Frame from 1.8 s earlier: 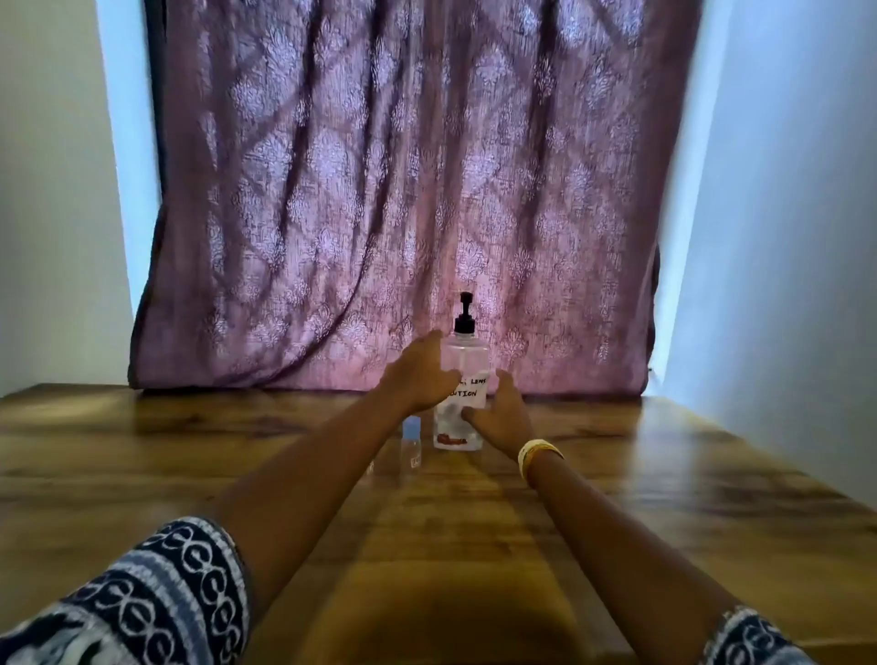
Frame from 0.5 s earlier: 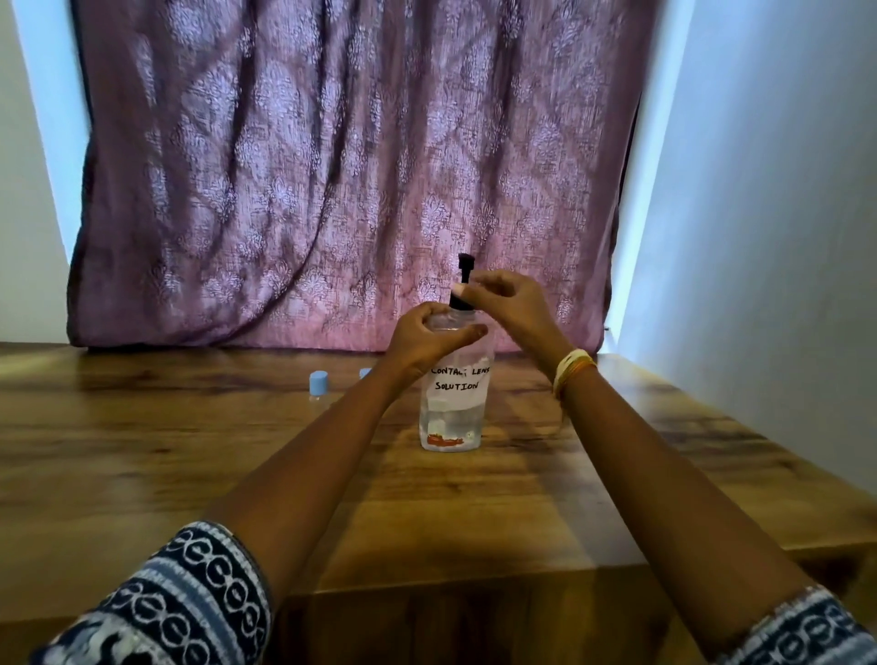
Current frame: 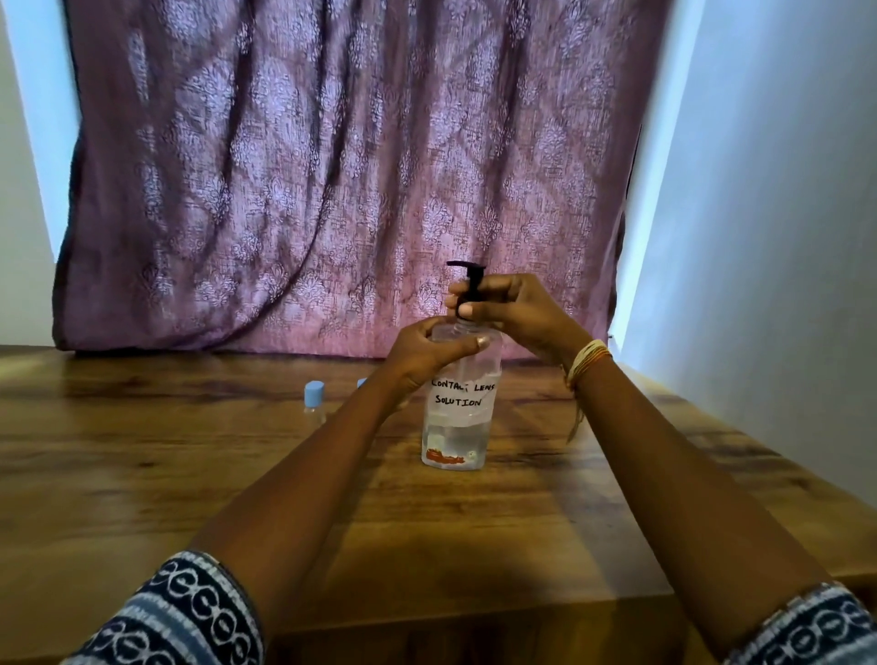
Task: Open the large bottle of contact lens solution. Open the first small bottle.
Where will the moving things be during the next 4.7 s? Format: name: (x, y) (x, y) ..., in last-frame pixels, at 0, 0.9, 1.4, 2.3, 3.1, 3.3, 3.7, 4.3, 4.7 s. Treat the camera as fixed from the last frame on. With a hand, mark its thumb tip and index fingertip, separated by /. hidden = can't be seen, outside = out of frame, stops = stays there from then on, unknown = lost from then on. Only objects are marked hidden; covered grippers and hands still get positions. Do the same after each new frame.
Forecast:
large clear labelled solution bottle: (460, 396) (455, 400) (438, 405) (408, 411) (407, 416) (408, 413) (410, 409) (444, 400) (492, 388)
black pump with white tube: (471, 293) (465, 296) (444, 295) (413, 289) (542, 123) (538, 227) (506, 415) (530, 422) (530, 422)
left hand: (484, 343)/(473, 330) (476, 344)/(469, 331) (458, 349)/(449, 333) (429, 352)/(424, 338) (430, 354)/(419, 337) (427, 394)/(408, 355) (409, 476)/(398, 415) (451, 461)/(431, 414) (502, 448)/(467, 399)
right hand: (465, 313)/(456, 296) (451, 314)/(452, 284) (429, 316)/(440, 281) (397, 306)/(413, 276) (541, 112)/(542, 121) (542, 223)/(542, 222) (499, 403)/(502, 409) (537, 380)/(538, 393) (523, 404)/(507, 396)

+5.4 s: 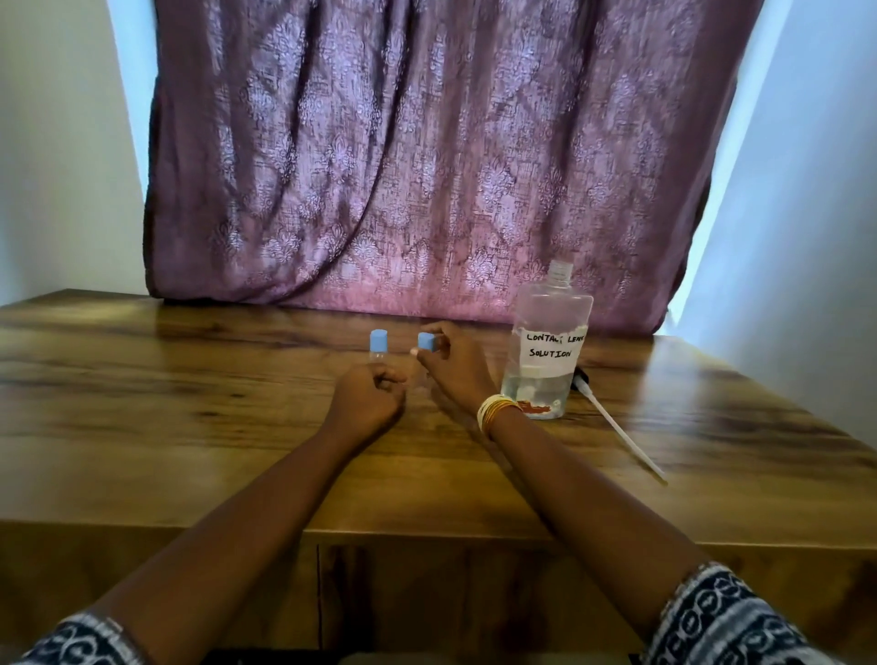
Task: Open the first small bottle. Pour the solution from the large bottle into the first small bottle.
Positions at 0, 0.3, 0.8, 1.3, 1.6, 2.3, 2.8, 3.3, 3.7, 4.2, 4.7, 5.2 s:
large clear labelled solution bottle: (547, 347) (547, 347) (547, 347) (547, 347) (547, 347) (547, 347) (547, 347) (547, 347) (547, 347) (541, 347) (503, 337) (508, 351)
small clear bottle: (426, 367) (437, 381) (445, 384) (446, 383) (446, 384) (446, 382) (424, 374) (417, 369) (435, 382) (435, 376) (440, 379) (442, 388)
small light blue cap: (426, 341) (441, 357) (449, 360) (448, 360) (450, 360) (448, 356) (441, 335) (427, 357) stops
small light blue cap: (378, 341) (378, 341) (399, 358) (427, 359) (476, 394) stops
left hand: (402, 387)/(410, 382) (441, 394)/(435, 384) (451, 400)/(453, 391) (451, 401)/(456, 391) (453, 400)/(457, 392) (448, 398)/(456, 390) (429, 396)/(435, 388) (420, 397)/(422, 385) (443, 407)/(441, 382) (442, 384)/(438, 363) (445, 380)/(449, 368) (444, 383)/(446, 371)
right hand: (413, 353)/(423, 337) (430, 370)/(439, 357) (443, 366)/(439, 358) (445, 370)/(442, 351) (439, 368)/(440, 352) (444, 371)/(453, 343) (440, 337)/(435, 327) (426, 362)/(435, 342) (513, 329)/(507, 321) (526, 325)/(543, 305) (480, 365)/(497, 315) (478, 374)/(485, 326)

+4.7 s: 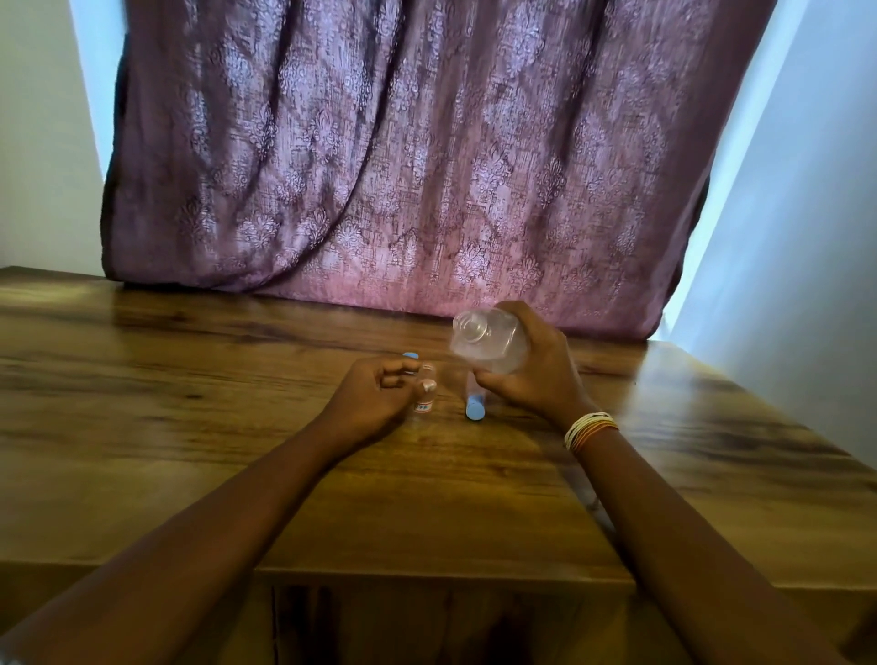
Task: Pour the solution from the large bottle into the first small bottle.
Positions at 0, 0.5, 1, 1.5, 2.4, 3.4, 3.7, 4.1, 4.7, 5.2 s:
right hand: (469, 370)/(491, 315) (467, 380)/(476, 327) (468, 372)/(477, 325) stops

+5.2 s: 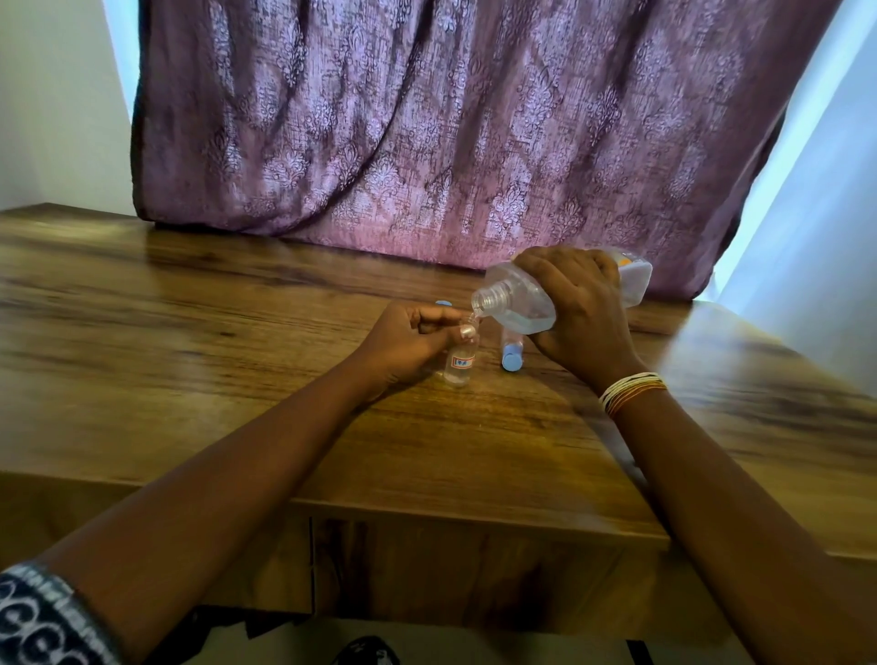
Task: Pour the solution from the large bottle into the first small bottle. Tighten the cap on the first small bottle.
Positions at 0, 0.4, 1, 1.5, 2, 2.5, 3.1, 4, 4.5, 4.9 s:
large clear labelled solution bottle: (558, 291) (557, 291) (557, 290) (553, 293) (577, 285) (591, 288) (595, 282) stops
small clear bottle: (462, 352) (461, 353) (462, 351) (462, 351) (462, 349) (463, 353) (445, 339) stops
left hand: (467, 336)/(476, 321) (466, 337)/(476, 322) (465, 336)/(474, 321) (463, 337)/(470, 322) (464, 335)/(473, 321) (469, 357)/(471, 331) (452, 349)/(450, 323) (450, 349)/(453, 330) stops
right hand: (510, 305)/(521, 263) (510, 304)/(520, 263) (504, 305)/(520, 264) (506, 311)/(516, 266) (545, 268)/(590, 229) (577, 246)/(637, 240) (450, 322)/(428, 300) (455, 308)/(451, 289) (423, 311)/(456, 304) (444, 307)/(441, 289)

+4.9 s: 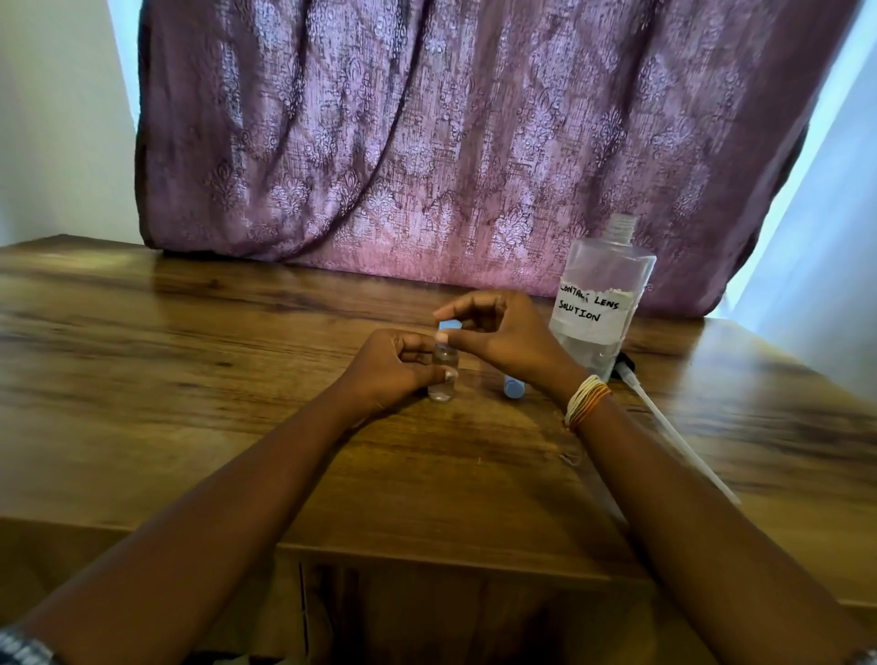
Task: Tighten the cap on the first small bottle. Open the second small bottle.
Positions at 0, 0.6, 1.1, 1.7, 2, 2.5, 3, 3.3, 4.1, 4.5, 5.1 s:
small clear bottle: (443, 374) (444, 376) (445, 376) (439, 374) (418, 353) (404, 345) (405, 333) stops
small light blue cap: (449, 329) (451, 331) (450, 334) (443, 332) (420, 316) (408, 311) stops
small clear bottle: hidden hidden hidden hidden hidden (497, 363) (457, 363) (459, 364) (464, 376) stops
small light blue cap: (514, 388) (514, 388) (514, 388) (514, 388) (514, 388) (497, 361) (478, 332) (470, 328) (479, 333) (470, 334) (465, 332)
left hand: (451, 377)/(456, 354) (451, 379)/(453, 359) (456, 380)/(452, 360) (450, 374)/(443, 354) (433, 356)/(420, 335) (431, 365)/(397, 356) (474, 389)/(461, 362) (473, 388)/(452, 373) (471, 388)/(468, 367) (466, 390)/(463, 374) (465, 393)/(464, 373)
right hand: (442, 334)/(439, 316) (431, 349)/(431, 300) (451, 342)/(435, 300) (438, 345)/(435, 316) (438, 334)/(448, 310) (487, 367)/(490, 353) (459, 341)/(466, 334) (450, 335)/(463, 328) (448, 342)/(459, 307) (460, 340)/(463, 295) (455, 348)/(454, 313)

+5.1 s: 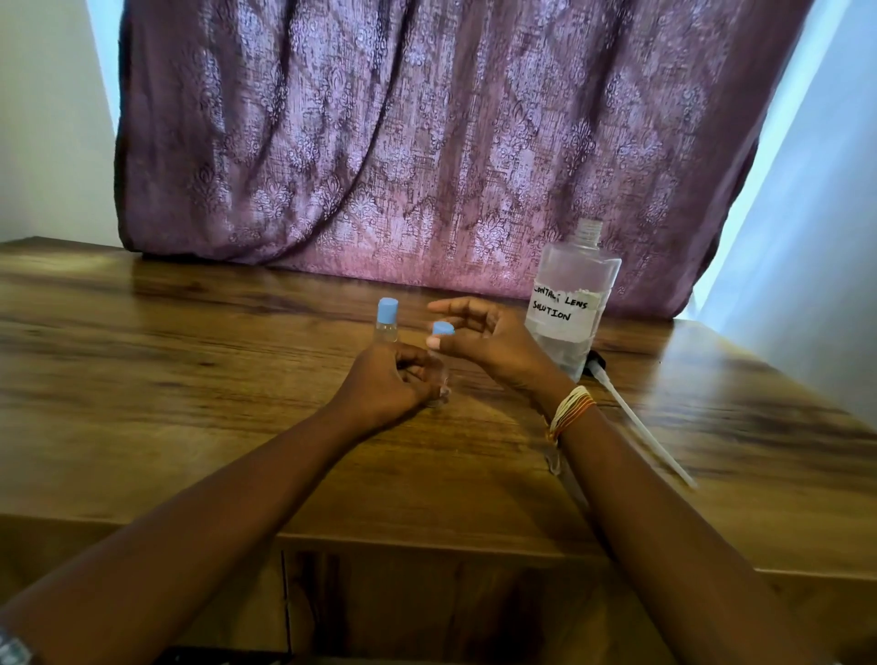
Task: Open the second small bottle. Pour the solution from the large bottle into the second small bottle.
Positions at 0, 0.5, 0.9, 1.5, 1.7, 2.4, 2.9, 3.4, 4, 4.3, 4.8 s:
large clear labelled solution bottle: (569, 304) (569, 304) (569, 304) (564, 310) (566, 310) (526, 325) (526, 324) (526, 320) (529, 314) stops
small light blue cap: (443, 330) (466, 324) (455, 342) (452, 343) (452, 343) (452, 343) hidden hidden hidden hidden hidden
left hand: (444, 390)/(443, 371) (447, 397)/(441, 365) (444, 396)/(441, 368) (452, 400)/(444, 371) (454, 395)/(445, 371) (445, 355)/(451, 341) (443, 354)/(453, 341) (445, 356)/(453, 337) (444, 357)/(454, 338) (444, 357)/(452, 328) (442, 356)/(454, 338)
right hand: (434, 347)/(433, 313) (460, 323)/(457, 313) (446, 352)/(457, 328) (568, 277)/(614, 266) (542, 276)/(591, 261) (492, 346)/(497, 292) (486, 342)/(489, 295) (488, 337)/(489, 290) (492, 330)/(489, 288) stops

